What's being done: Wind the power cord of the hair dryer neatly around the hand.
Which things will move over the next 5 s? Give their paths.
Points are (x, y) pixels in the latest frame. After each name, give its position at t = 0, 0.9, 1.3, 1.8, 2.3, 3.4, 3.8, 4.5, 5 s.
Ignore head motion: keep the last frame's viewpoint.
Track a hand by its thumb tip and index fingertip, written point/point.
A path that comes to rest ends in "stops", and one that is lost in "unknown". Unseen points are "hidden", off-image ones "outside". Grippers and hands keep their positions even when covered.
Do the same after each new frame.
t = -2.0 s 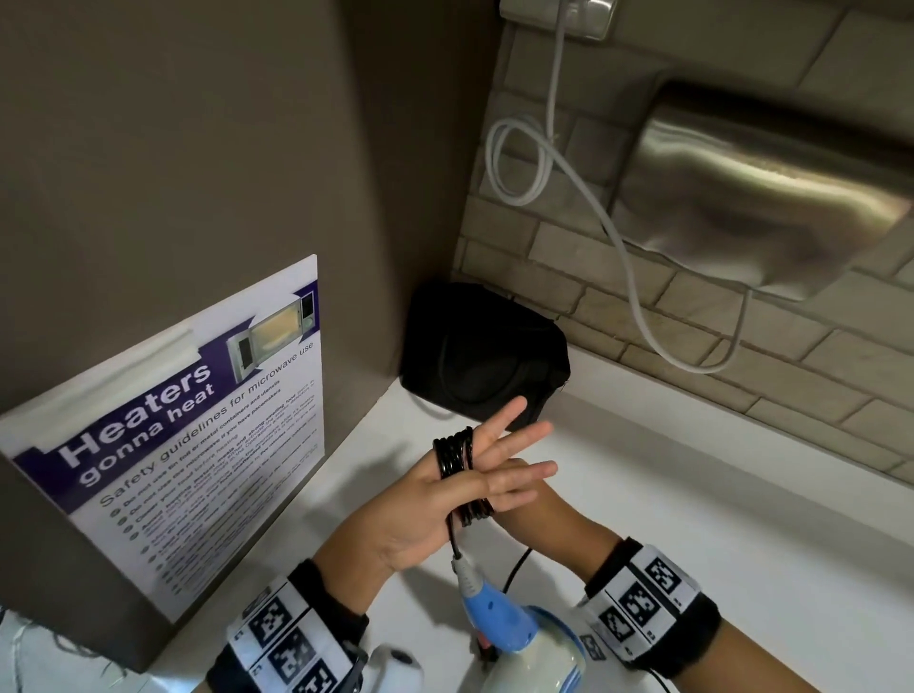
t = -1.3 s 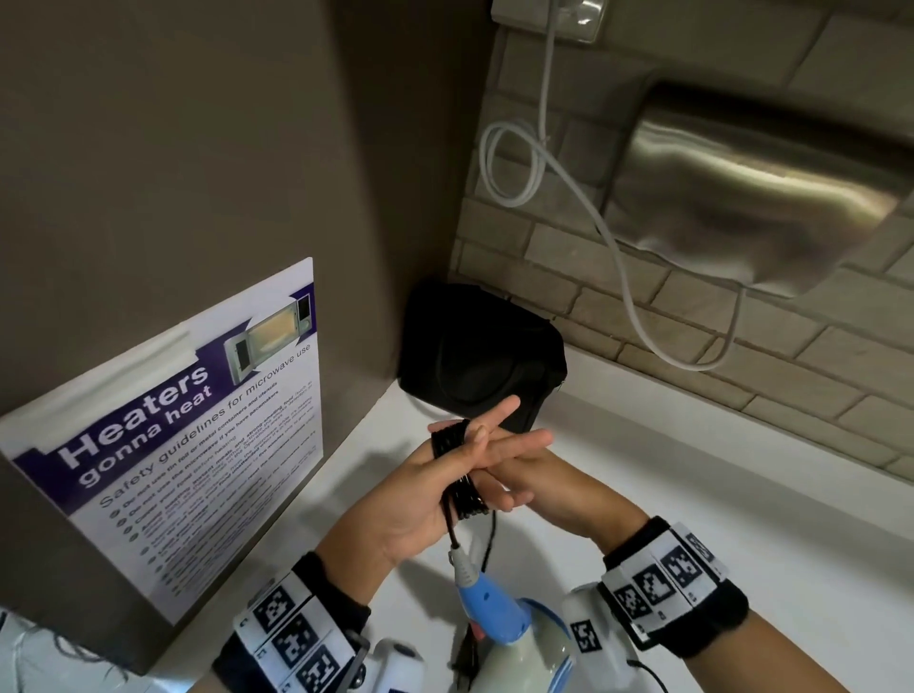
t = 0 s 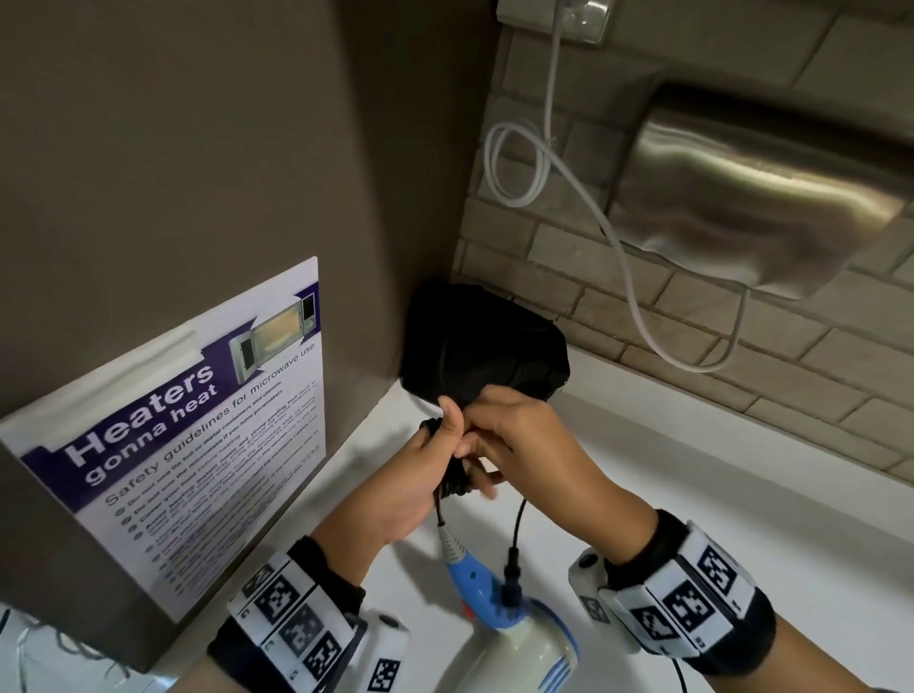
black power cord: (451, 469) (468, 479) (473, 486) (477, 484) (475, 473) (479, 485) (485, 486) (473, 469) (479, 467)
left hand: (456, 399)/(510, 429) (471, 430)/(462, 484) (469, 445)/(444, 501) (484, 431)/(472, 483) (453, 411)/(449, 480) (463, 456)/(461, 493) (480, 472)/(486, 465) (462, 453)/(462, 476) (464, 455)/(460, 473)
right hand: (463, 440)/(460, 442) (466, 442)/(457, 463) (455, 476)/(471, 484) (469, 468)/(478, 478) (496, 419)/(493, 461) (488, 431)/(489, 472) (486, 431)/(498, 470) (488, 431)/(479, 468) (514, 453)/(496, 479)

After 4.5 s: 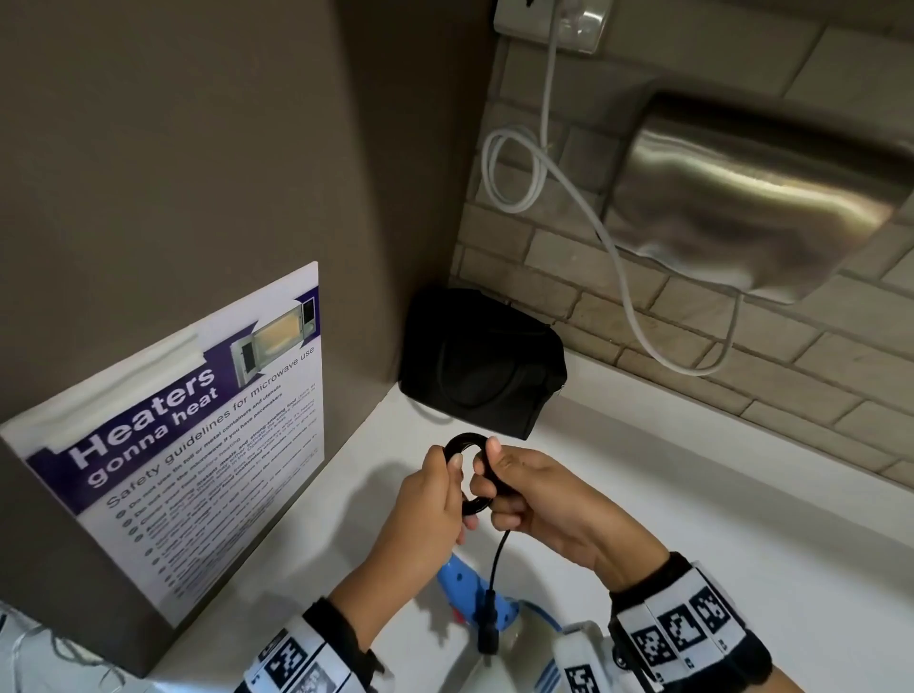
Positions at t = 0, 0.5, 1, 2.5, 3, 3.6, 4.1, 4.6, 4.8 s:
black power cord: (471, 472) (477, 470) (489, 474) (501, 485) (493, 475) (488, 474) (487, 464) (487, 476) (492, 476)
left hand: (460, 456)/(461, 479) (462, 458)/(459, 475) (473, 462)/(467, 480) (488, 464)/(491, 490) (477, 460)/(478, 485) (461, 483)/(477, 477) (480, 472)/(479, 469) (465, 478)/(471, 475) (472, 474)/(479, 474)
right hand: (487, 434)/(477, 471) (512, 456)/(494, 482) (540, 468)/(527, 492) (524, 430)/(509, 420) (509, 442)/(494, 442) (498, 471)/(472, 476) (475, 480)/(528, 388) (487, 470)/(473, 460) (499, 465)/(487, 458)

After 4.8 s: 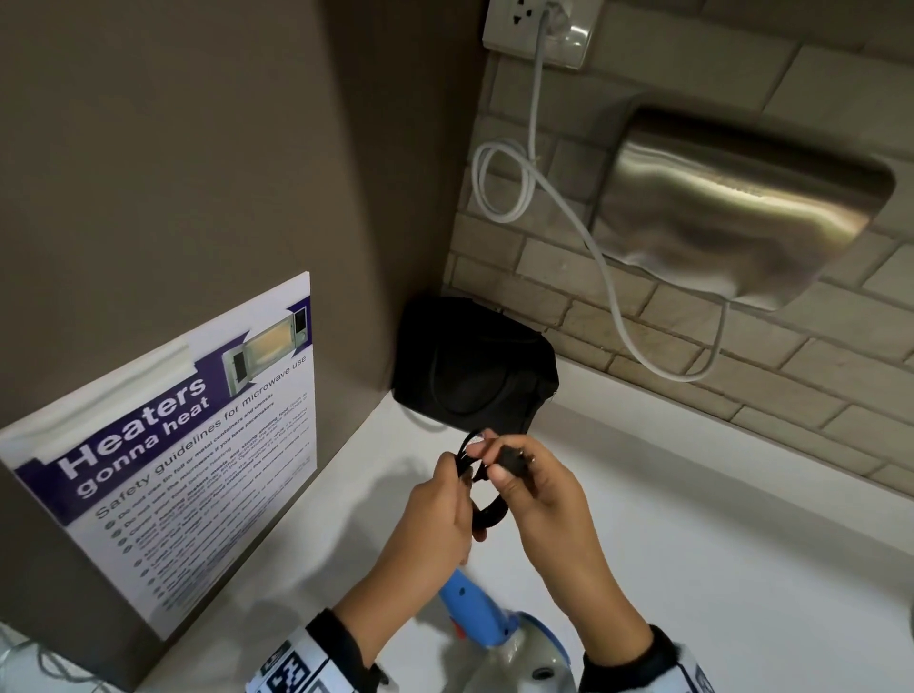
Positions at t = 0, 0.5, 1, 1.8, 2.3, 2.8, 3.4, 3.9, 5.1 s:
blue and white hair dryer: (514, 652) (493, 644) (491, 647) (506, 652) (502, 654) (502, 654) (505, 655) stops
black power cord: (483, 483) (434, 471) (452, 470) (486, 486) (487, 484) (490, 489) (494, 493) (477, 484) (427, 479)
left hand: (464, 482)/(471, 481) (416, 474)/(421, 488) (435, 458)/(437, 484) (468, 470)/(467, 499) (474, 471)/(475, 480) (474, 473)/(476, 490) (461, 505)/(476, 488) (458, 491)/(463, 488) (436, 457)/(453, 458)
right hand: (490, 472)/(477, 465) (558, 448)/(571, 450) (484, 520)/(473, 528) (542, 457)/(523, 472) (517, 462)/(515, 452) (480, 478)/(469, 492) (490, 474)/(472, 479) (476, 471)/(472, 491) (499, 555)/(473, 569)

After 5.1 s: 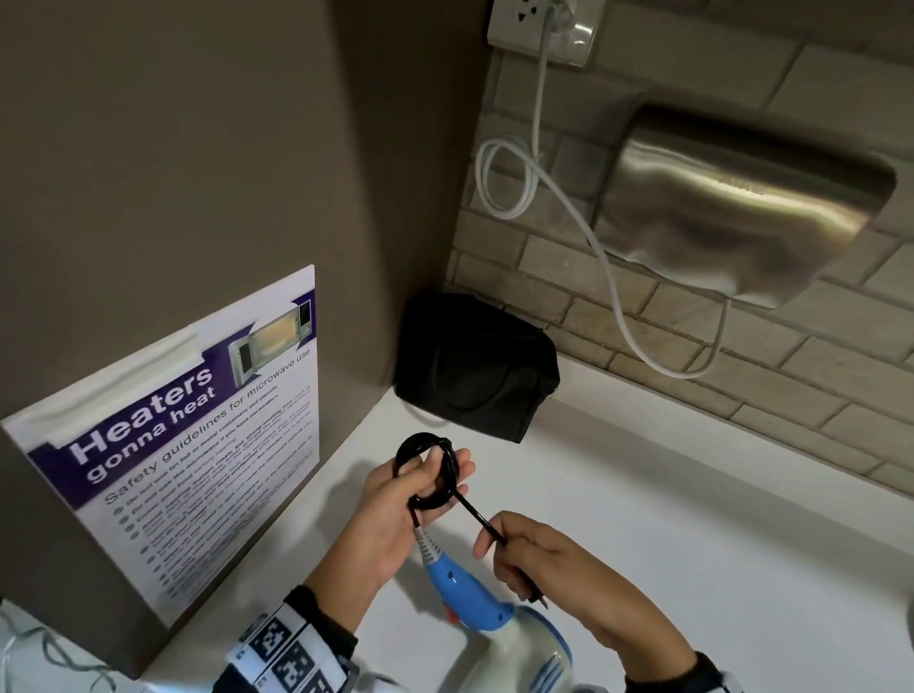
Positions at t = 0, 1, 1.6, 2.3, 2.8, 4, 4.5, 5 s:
blue and white hair dryer: (511, 643) (513, 646) (516, 647) (511, 647) (512, 654) (519, 656) (491, 646) (513, 651)
black power cord: (428, 472) (432, 486) (436, 489) (442, 483) (454, 485) (440, 493) (432, 492) (444, 491)
left hand: (438, 449)/(454, 452) (451, 445)/(453, 454) (451, 446)/(464, 454) (435, 442)/(468, 451) (448, 445)/(466, 461) (464, 459)/(448, 453) (451, 457)/(441, 442) (447, 458)/(444, 451)
right hand: (500, 546)/(474, 560) (487, 515)/(483, 527) (479, 495)/(457, 485) (465, 500)/(448, 491) (459, 507)/(447, 483) (474, 558)/(452, 533) (452, 527)/(447, 522) (469, 534)/(464, 546)

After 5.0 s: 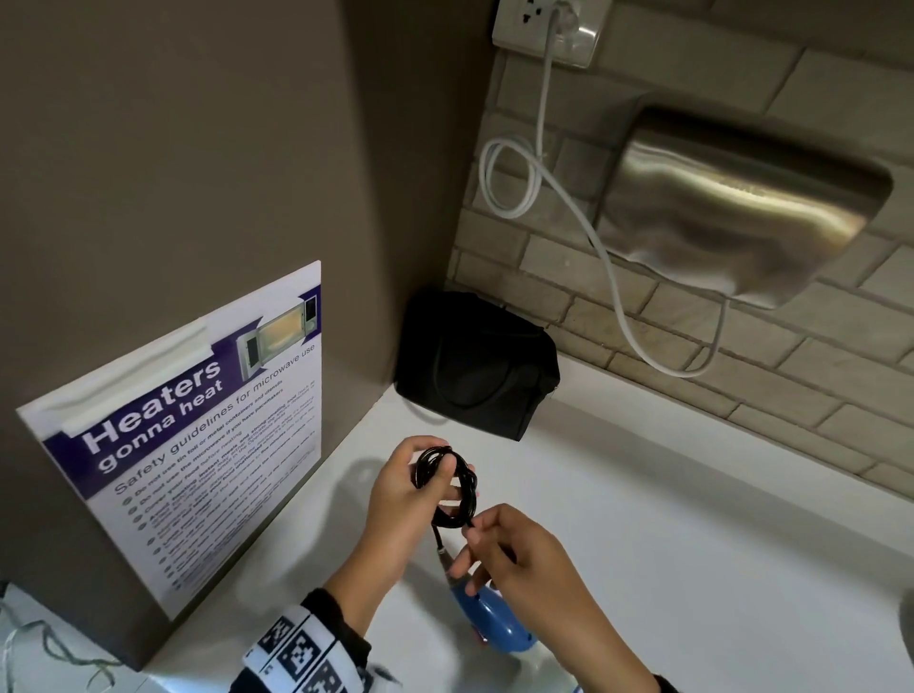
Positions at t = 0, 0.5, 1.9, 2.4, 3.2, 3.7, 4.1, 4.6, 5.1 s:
blue and white hair dryer: (514, 643) (536, 653) (552, 653) (545, 653) (546, 657) (557, 652) (538, 672) outside outside
black power cord: (447, 486) (453, 487) (462, 476) (459, 482) (457, 484) (511, 470) (580, 476) (588, 533) (577, 551)
left hand: (449, 453)/(447, 446) (439, 455)/(442, 456) (440, 448)/(447, 476) (480, 451)/(468, 464) (456, 432)/(484, 447) (518, 499)/(503, 474) (528, 552)/(514, 517) (550, 574)/(548, 556) (555, 590)/(552, 586)
right hand: (471, 529)/(466, 540) (487, 512)/(474, 519) (490, 517)/(483, 532) (470, 520)/(469, 546) (512, 483)/(507, 476) (521, 481)/(512, 490) (580, 483)/(564, 486) (588, 540)/(607, 524) (580, 562)/(581, 573)

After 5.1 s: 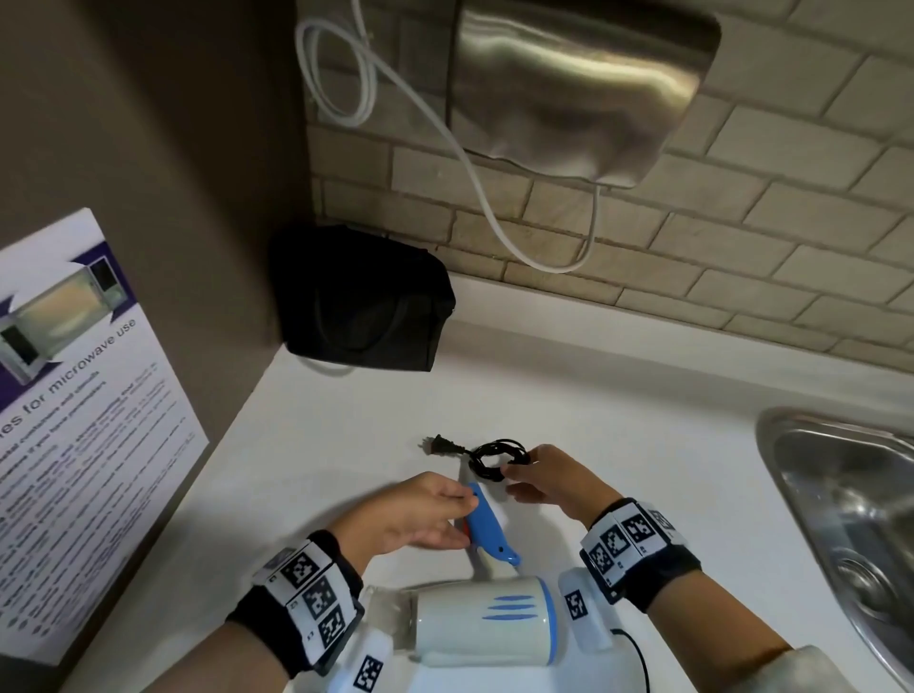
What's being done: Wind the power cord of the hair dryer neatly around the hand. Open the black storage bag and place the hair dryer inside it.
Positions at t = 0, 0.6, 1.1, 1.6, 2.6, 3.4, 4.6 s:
blue and white hair dryer: (483, 612) (480, 611) (459, 594) stops
black power cord: (496, 459) (495, 473) (448, 456) stops
black storage bag: (363, 297) (363, 297) (363, 297) (356, 303) (272, 461) (304, 531) (306, 501)
left hand: (478, 500)/(477, 497) (464, 492)/(460, 496) (388, 496)/(396, 478) (325, 508)/(338, 488) (321, 522)/(336, 468) (284, 489)/(267, 506) (268, 437)/(258, 449)
right hand: (501, 468)/(504, 476) (506, 488)/(539, 511) (430, 395)/(432, 373) (414, 319)/(418, 293) (393, 414)/(380, 412) (384, 391)/(375, 416) (304, 450)/(292, 455)

